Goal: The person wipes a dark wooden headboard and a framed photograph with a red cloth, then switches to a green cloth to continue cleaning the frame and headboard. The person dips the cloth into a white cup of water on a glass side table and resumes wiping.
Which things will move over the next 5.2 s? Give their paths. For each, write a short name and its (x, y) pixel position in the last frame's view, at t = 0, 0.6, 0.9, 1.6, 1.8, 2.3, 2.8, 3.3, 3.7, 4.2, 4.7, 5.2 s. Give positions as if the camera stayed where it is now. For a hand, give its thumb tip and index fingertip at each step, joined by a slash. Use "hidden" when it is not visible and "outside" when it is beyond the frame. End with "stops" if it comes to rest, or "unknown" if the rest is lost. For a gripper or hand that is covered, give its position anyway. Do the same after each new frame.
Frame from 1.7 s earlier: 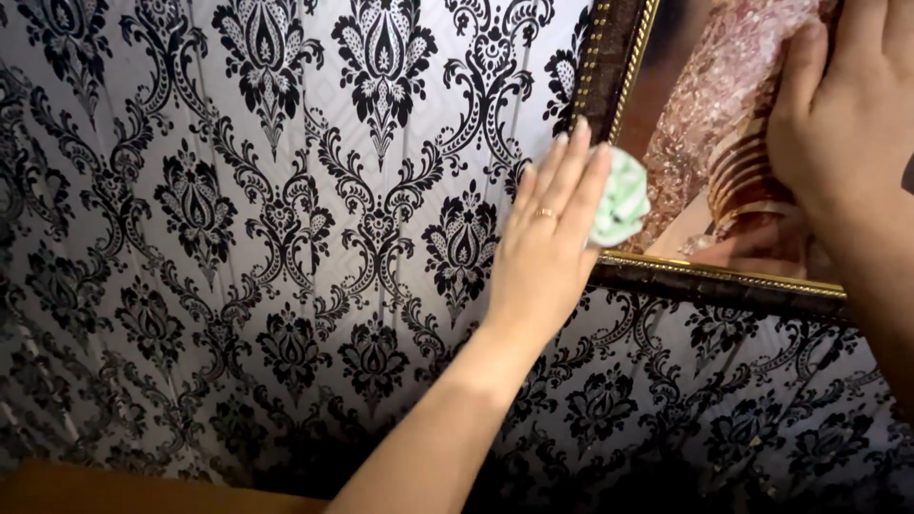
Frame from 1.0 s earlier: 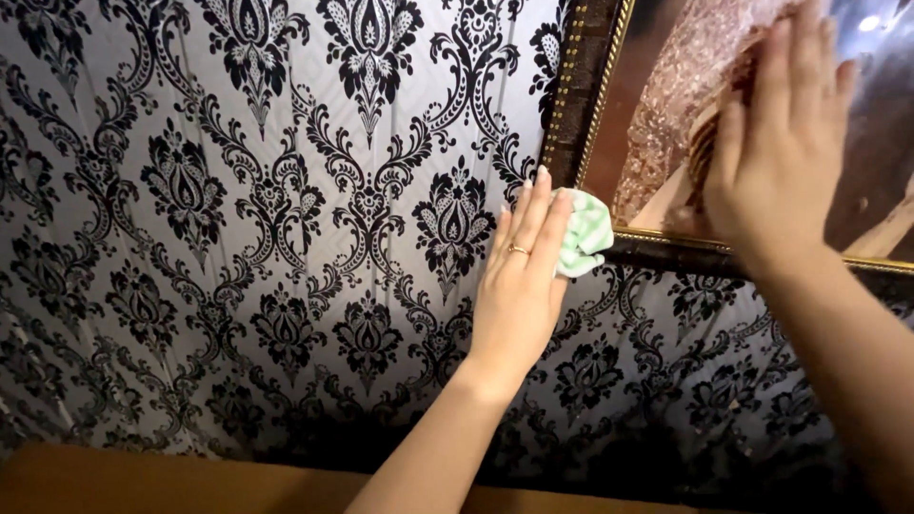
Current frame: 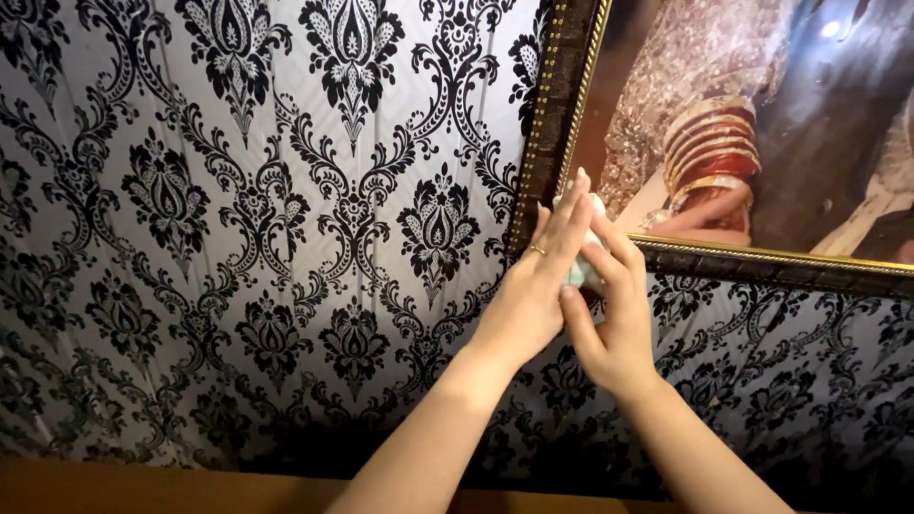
light green cloth: (584, 257) (631, 246) (673, 244) (611, 228) (664, 237) (800, 224) (663, 212) (743, 207) (731, 209) (658, 195) (788, 199) (784, 215)
left hand: (571, 272)/(587, 194) (583, 289)/(583, 203) (545, 269)/(572, 199) (588, 271)/(574, 201) (597, 270)/(591, 203) (599, 248)/(602, 180) (554, 241)/(544, 174) (493, 222)/(505, 170) (517, 236)/(532, 185) (546, 243)/(572, 193) (532, 243)/(547, 187) (574, 258)/(589, 198)
right hand: (562, 285)/(578, 235) (644, 270)/(631, 243) (654, 274)/(666, 228) (571, 264)/(582, 230) (639, 254)/(643, 226) (768, 256)/(779, 219) (629, 238)/(638, 206) (714, 234)/(718, 208) (701, 227)/(707, 195) (644, 225)/(635, 192) (762, 230)/(767, 195) (755, 241)/(765, 206)

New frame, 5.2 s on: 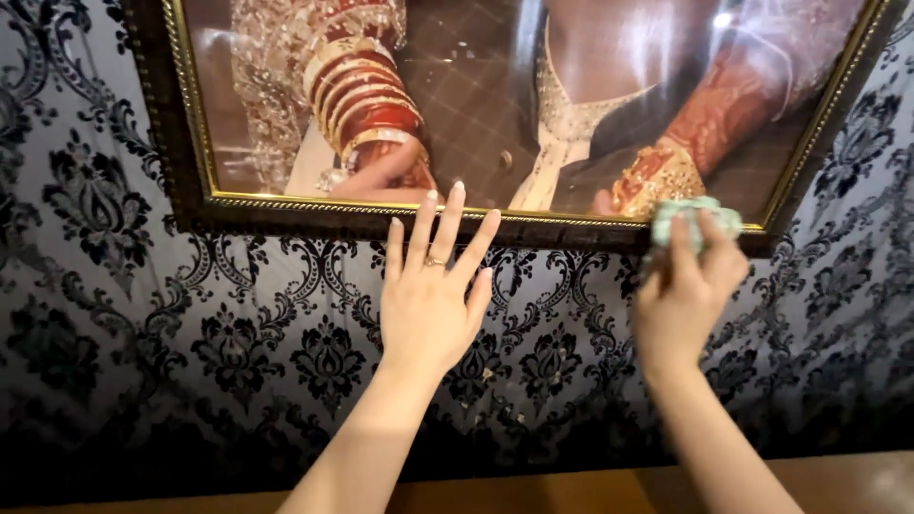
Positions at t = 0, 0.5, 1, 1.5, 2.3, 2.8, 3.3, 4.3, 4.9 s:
light green cloth: (693, 221) (679, 218) (749, 235) (769, 239) (779, 135) (791, 57) (798, 82) (832, 35) outside
left hand: (488, 270)/(495, 209) (482, 267)/(494, 208) (476, 278)/(488, 216) (607, 267)/(625, 208) (657, 184)/(680, 121) (642, 176)/(660, 113) (640, 178)/(661, 116) (642, 173)/(661, 111) (625, 166)/(648, 106)
right hand: (669, 247)/(675, 213) (661, 242)/(666, 215) (725, 255)/(741, 231) (758, 263)/(781, 231) (776, 149)/(803, 115) (787, 78)/(816, 40) (789, 104)/(823, 65) (818, 63)/(855, 25) outside

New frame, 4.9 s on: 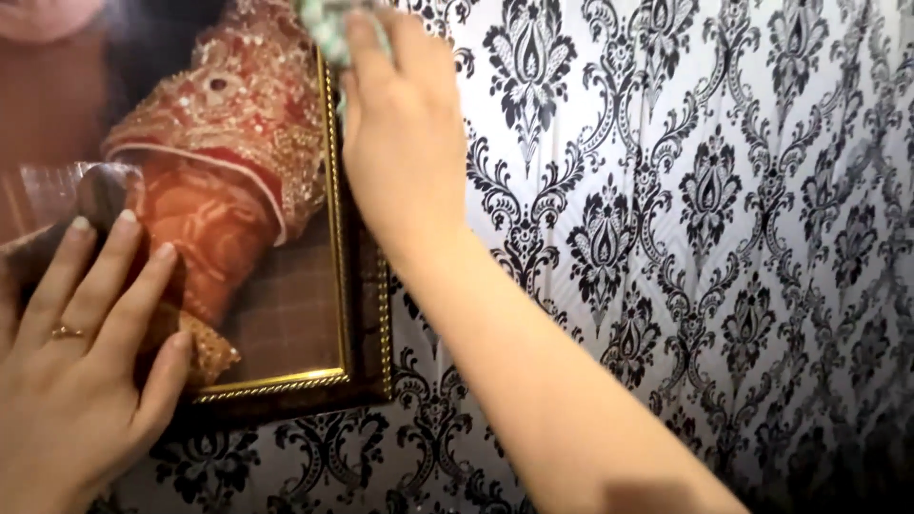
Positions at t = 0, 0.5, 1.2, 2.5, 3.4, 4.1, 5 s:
light green cloth: (334, 24) (330, 44) (347, 146) (380, 366) (420, 415) (231, 426) (165, 315)
left hand: (180, 330)/(162, 243) (184, 323)/(166, 239) (190, 331)/(171, 246) (209, 424)/(157, 334) outside/(146, 443) outside/(140, 449) (94, 512)/outside
right hand: (350, 66)/(353, 13) (350, 68)/(346, 24) (356, 177)/(354, 135) (377, 399)/(371, 358) (422, 459)/(412, 423) (244, 467)/(229, 419) (144, 350)/(107, 288)

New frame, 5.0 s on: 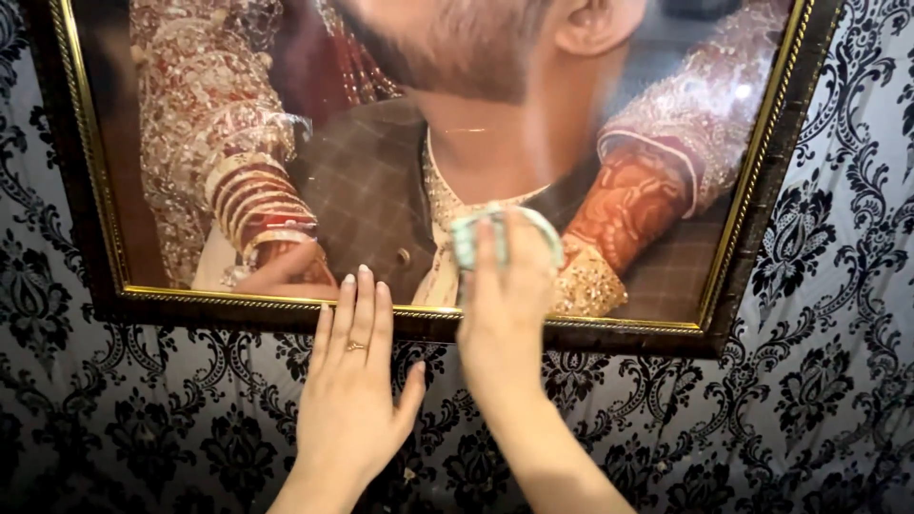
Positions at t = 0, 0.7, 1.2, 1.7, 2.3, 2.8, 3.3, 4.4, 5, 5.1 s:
light green cloth: (500, 236) (585, 232) (524, 205) (364, 225) (599, 213) (560, 196) (385, 206) (224, 236) (266, 275) (274, 279)
left hand: (416, 367)/(377, 287) (359, 357)/(340, 288) (314, 354)/(288, 287) (299, 370)/(285, 299) (260, 354)/(237, 293) (252, 318)/(195, 254) (275, 325)/(202, 254) (326, 366)/(220, 258) (330, 382)/(243, 275) (332, 388)/(251, 273)
right hand: (468, 260)/(485, 210) (575, 256)/(578, 217) (509, 226)/(519, 182) (371, 246)/(359, 211) (597, 239)/(608, 200) (559, 218)/(566, 178) (388, 231)/(379, 192) (240, 263)/(214, 229) (255, 374)/(240, 316) (266, 364)/(247, 320)

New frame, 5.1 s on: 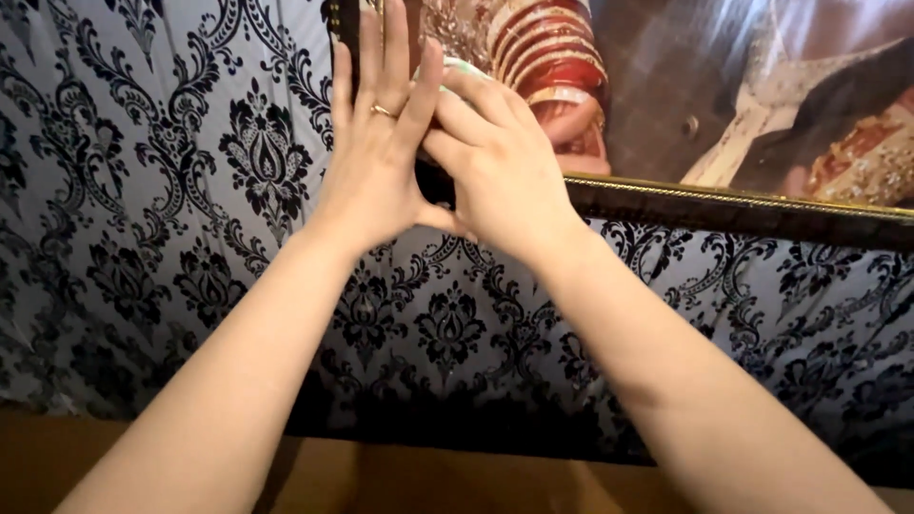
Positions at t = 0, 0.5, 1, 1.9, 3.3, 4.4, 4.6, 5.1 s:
light green cloth: (457, 69) (618, 115) (754, 165) (818, 252) outside hidden hidden hidden
left hand: (469, 220)/(437, 53) (491, 162)/(461, 50) (496, 155)/(461, 51) (521, 207)/(508, 111) outside outside outside outside
right hand: (436, 182)/(420, 123) (611, 137)/(597, 107) (750, 193)/(743, 151) (819, 303)/(812, 245) outside unknown

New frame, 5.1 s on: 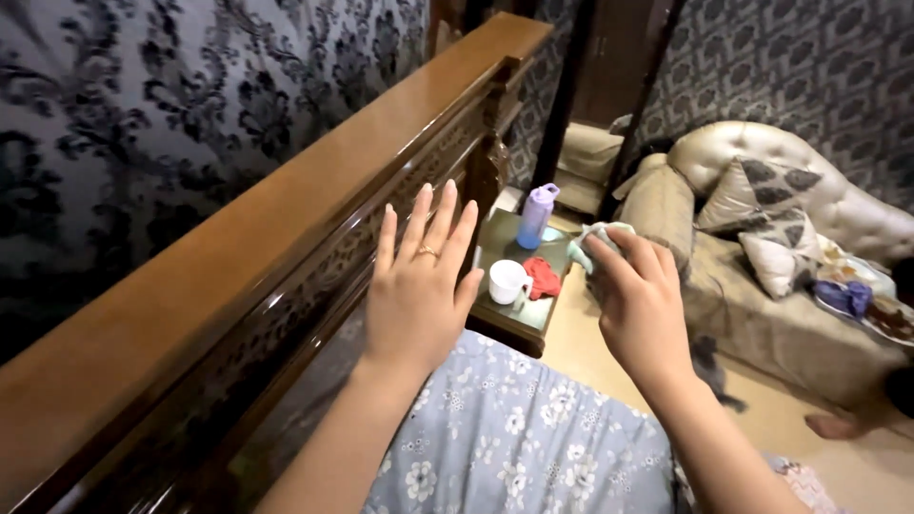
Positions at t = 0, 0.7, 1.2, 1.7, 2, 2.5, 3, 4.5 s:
light green cloth: (594, 244) (672, 260) (734, 239) (744, 230) (718, 225) (668, 197) (638, 201) (533, 277)
left hand: (478, 273)/(472, 204) (532, 283)/(538, 221) (594, 284)/(595, 226) (615, 280)/(611, 228) (601, 269)/(595, 222) (576, 239)/(568, 198) (558, 246)/(550, 207) (535, 295)/(520, 272)
right hand: (602, 282)/(590, 239) (669, 299)/(664, 258) (725, 269)/(711, 240) (734, 256)/(722, 232) (712, 248)/(700, 227) (671, 225)/(656, 203) (642, 232)/(638, 205) (538, 287)/(539, 279)

